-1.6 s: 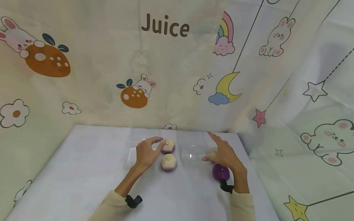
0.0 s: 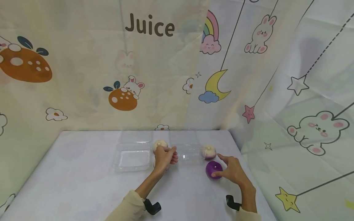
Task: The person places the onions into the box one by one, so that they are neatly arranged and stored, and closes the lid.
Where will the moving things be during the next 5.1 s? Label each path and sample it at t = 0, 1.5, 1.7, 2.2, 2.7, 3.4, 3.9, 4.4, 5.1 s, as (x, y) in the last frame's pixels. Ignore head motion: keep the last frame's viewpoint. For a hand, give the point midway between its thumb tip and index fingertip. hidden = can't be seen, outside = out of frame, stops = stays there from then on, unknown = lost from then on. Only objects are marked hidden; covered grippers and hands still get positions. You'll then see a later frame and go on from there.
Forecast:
purple onion: (214, 170) (215, 170) (215, 170) (215, 170) (217, 169) (219, 167) stops
left hand: (177, 151) (179, 160) (178, 160) (178, 163) (178, 167) stops

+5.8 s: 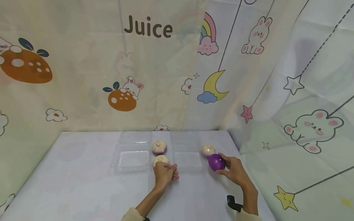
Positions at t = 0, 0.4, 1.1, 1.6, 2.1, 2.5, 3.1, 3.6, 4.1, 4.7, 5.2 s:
purple onion: (216, 163) (215, 161) (213, 160) (211, 158) (209, 158) (206, 157) (204, 157) (202, 157) (201, 157) (200, 158) (198, 157)
right hand: (219, 164) (218, 163) (215, 161) (213, 159) (211, 159) (208, 157) (206, 158) (204, 158) (203, 159) (201, 159) (199, 159)

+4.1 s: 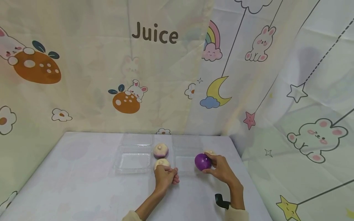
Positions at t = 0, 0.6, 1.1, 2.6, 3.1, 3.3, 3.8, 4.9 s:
purple onion: (203, 162) (201, 162) (199, 162) (195, 162) (193, 162) (192, 162) (189, 162) (187, 162)
right hand: (205, 163) (203, 163) (201, 163) (196, 163) (195, 163) (194, 162) (191, 162) (188, 163)

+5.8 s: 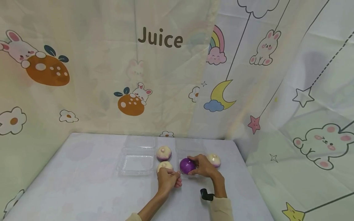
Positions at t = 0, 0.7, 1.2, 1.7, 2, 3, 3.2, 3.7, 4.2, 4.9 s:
right hand: (189, 167) (188, 167) (188, 167) (188, 167) (187, 167) (190, 164) (191, 164) (192, 162) (195, 160) (201, 156)

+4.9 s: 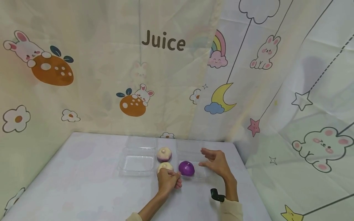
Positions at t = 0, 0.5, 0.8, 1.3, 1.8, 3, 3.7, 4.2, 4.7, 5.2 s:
right hand: (201, 157) (206, 156) (211, 156) (213, 158) (214, 158) (217, 161) stops

